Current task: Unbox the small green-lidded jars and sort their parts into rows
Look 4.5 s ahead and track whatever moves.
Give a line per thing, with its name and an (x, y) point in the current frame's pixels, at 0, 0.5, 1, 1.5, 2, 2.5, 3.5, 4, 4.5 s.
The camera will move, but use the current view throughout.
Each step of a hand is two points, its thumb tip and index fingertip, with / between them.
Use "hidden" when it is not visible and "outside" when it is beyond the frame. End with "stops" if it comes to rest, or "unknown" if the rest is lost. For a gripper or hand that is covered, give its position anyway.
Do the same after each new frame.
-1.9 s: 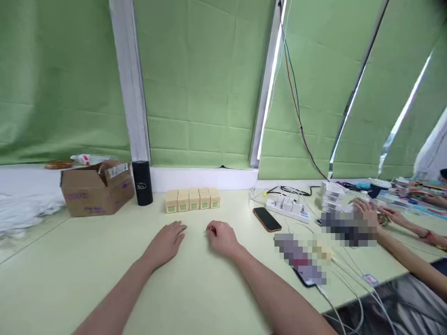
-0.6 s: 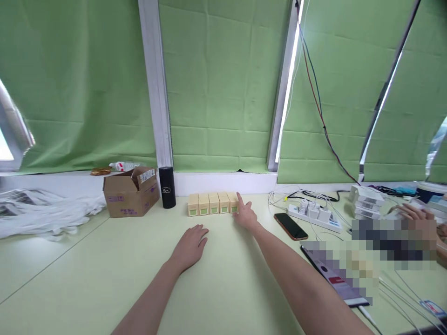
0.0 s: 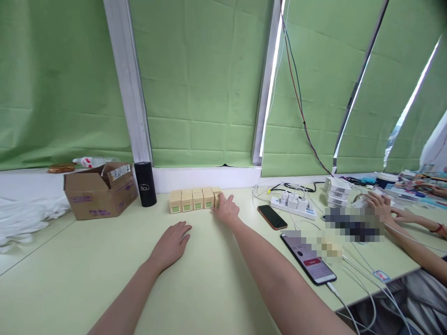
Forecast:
small tan carton with green label: (217, 202) (213, 217) (206, 233) (207, 231) (208, 231) (200, 231) (205, 231) (205, 228) (208, 231)
left hand: (188, 234)/(191, 229) (188, 235)/(192, 228) (202, 240)/(202, 220) (194, 244)/(198, 220) (198, 239)/(197, 229) (203, 238)/(196, 228) (197, 231)/(205, 224) (198, 234)/(207, 226) (203, 237)/(207, 229)
right hand: (213, 208)/(220, 198) (214, 225)/(215, 215) (207, 245)/(211, 220) (220, 232)/(222, 216) (223, 234)/(218, 229) (220, 237)/(213, 233) (215, 234)/(214, 219) stops

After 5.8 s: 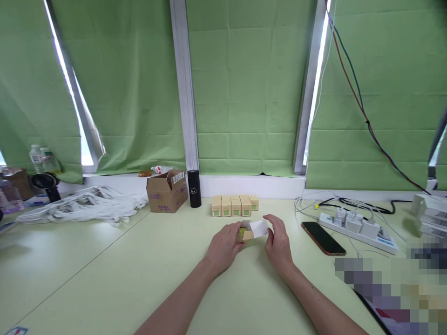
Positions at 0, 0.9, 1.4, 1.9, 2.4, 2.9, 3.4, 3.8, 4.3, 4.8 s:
small tan carton with green label: (246, 232) (243, 233) (245, 236) (246, 237) (244, 229) (232, 220) (233, 221) (242, 227) (251, 223) (250, 224)
green lid with white insert: (243, 232) (243, 233) (248, 235) (252, 234) (260, 229) (256, 235) (249, 244) stops
small clear glass jar: hidden hidden hidden hidden (254, 230) (252, 242) (249, 251) stops
left hand: (240, 244)/(245, 226) (239, 243)/(240, 221) (244, 245)/(248, 224) (246, 246)/(250, 226) (240, 240)/(243, 219) (229, 222)/(223, 210) (222, 217)/(228, 222) (233, 220)/(241, 222) (244, 236)/(241, 216) (244, 234)/(244, 218)
right hand: (271, 231)/(264, 218) (258, 239)/(251, 230) (253, 237)/(250, 238) (256, 231)/(254, 235) (266, 222)/(265, 226) (257, 227)/(257, 232) (251, 237)/(250, 237) (249, 233)/(247, 228) (255, 225)/(251, 225) (251, 227)/(250, 226)

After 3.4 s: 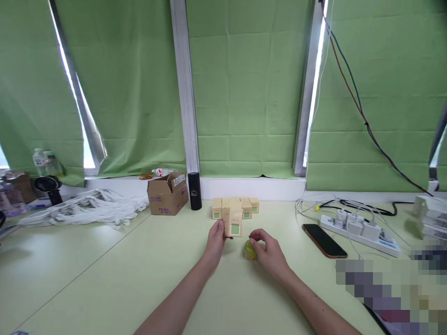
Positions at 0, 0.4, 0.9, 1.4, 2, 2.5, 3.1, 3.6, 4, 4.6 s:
small tan carton with green label: (233, 223) (243, 230) (252, 225) (251, 226) (249, 227) (248, 228) (250, 224) (250, 226) (250, 229) (253, 232)
left hand: (223, 219)/(229, 224) (233, 223)/(242, 224) (245, 239)/(242, 218) (245, 237)/(244, 220) (243, 237)/(243, 222) (244, 242)/(242, 222) (245, 237)/(243, 224) (243, 235)/(242, 222) (250, 239)/(245, 220) (240, 230)/(240, 225)
right hand: (251, 239)/(251, 239) (250, 235)/(248, 231) (256, 228)/(252, 227) (252, 230)/(251, 228) (250, 234)/(251, 229) (250, 234)/(251, 229) (255, 228)/(254, 228) (254, 228)/(249, 227) (256, 229)/(248, 231) (257, 229)/(253, 232)

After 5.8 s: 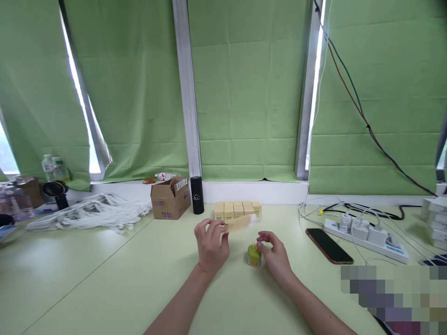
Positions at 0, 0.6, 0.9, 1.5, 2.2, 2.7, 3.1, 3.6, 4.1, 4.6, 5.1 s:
small tan carton with green label: (236, 224) (196, 231) (196, 232) (197, 232) (197, 228) (198, 232) stops
green lid with white insert: (254, 251) (254, 251) (254, 251) (254, 251) (255, 252) (256, 249) (260, 238) (264, 230) (252, 239) (252, 239) (251, 243)
small clear glass jar: (254, 260) (254, 260) (254, 260) (254, 260) (254, 260) (253, 257) (256, 242) (263, 239) (259, 243) stops
left hand: (223, 230)/(227, 231) (190, 231)/(190, 234) (189, 232)/(189, 236) (189, 231)/(184, 237) (195, 231)/(187, 228) (232, 240)/(238, 230) (234, 248)/(242, 241) (241, 243)/(246, 241) (243, 237)/(244, 235) (244, 241)/(245, 241) (242, 244)/(249, 250)
right hand: (259, 242)/(259, 237) (260, 244)/(259, 238) (260, 244)/(259, 238) (261, 242)/(260, 238) (258, 268)/(252, 247) (259, 266)/(255, 245) (261, 247)/(256, 235) (271, 233)/(262, 230) (256, 246)/(258, 230) (254, 250)/(257, 234) (254, 253)/(253, 237)

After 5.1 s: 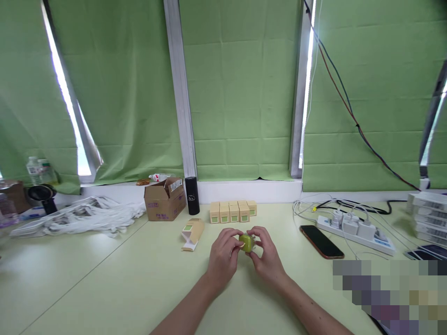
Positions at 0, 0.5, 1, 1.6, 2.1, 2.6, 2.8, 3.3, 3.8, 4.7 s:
green lid with white insert: (245, 243) (241, 237) (231, 234) (231, 235) (232, 234) (237, 243) (239, 246) (247, 235) (247, 237) (243, 242)
small clear glass jar: (251, 243) (250, 240) (264, 225) (272, 234) stops
left hand: (236, 244)/(244, 249) (232, 237)/(234, 240) (228, 228)/(224, 234) (229, 229)/(225, 236) (230, 232)/(225, 236) (234, 242)/(230, 243) (237, 242)/(232, 245) (230, 230)/(231, 240) (238, 235)/(236, 230) (244, 243)/(246, 235)
right hand: (249, 252)/(248, 236) (250, 248)/(249, 232) (264, 230)/(267, 218) (275, 238)/(274, 229) (270, 235)/(264, 223) (251, 249)/(239, 237) (249, 251)/(239, 241) (253, 235)/(249, 238) (249, 241)/(249, 234) (251, 246)/(244, 236)

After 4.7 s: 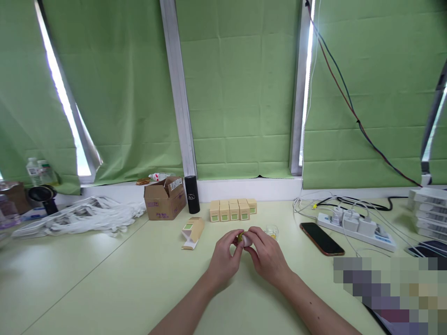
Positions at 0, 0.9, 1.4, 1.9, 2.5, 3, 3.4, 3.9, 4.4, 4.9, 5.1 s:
left hand: (243, 242)/(245, 233) (240, 241)/(247, 238) (240, 242)/(246, 238) (242, 238)/(245, 237) (246, 252)/(246, 232) (243, 248)/(239, 236) (245, 248)/(244, 232) (244, 239)/(245, 232) stops
right hand: (251, 244)/(244, 234) (250, 244)/(241, 237) (253, 246)/(240, 237) (252, 246)/(241, 236) (253, 247)/(241, 232) (241, 246)/(245, 240) (250, 241)/(247, 237) (249, 242)/(243, 236) (250, 243)/(243, 236) stops

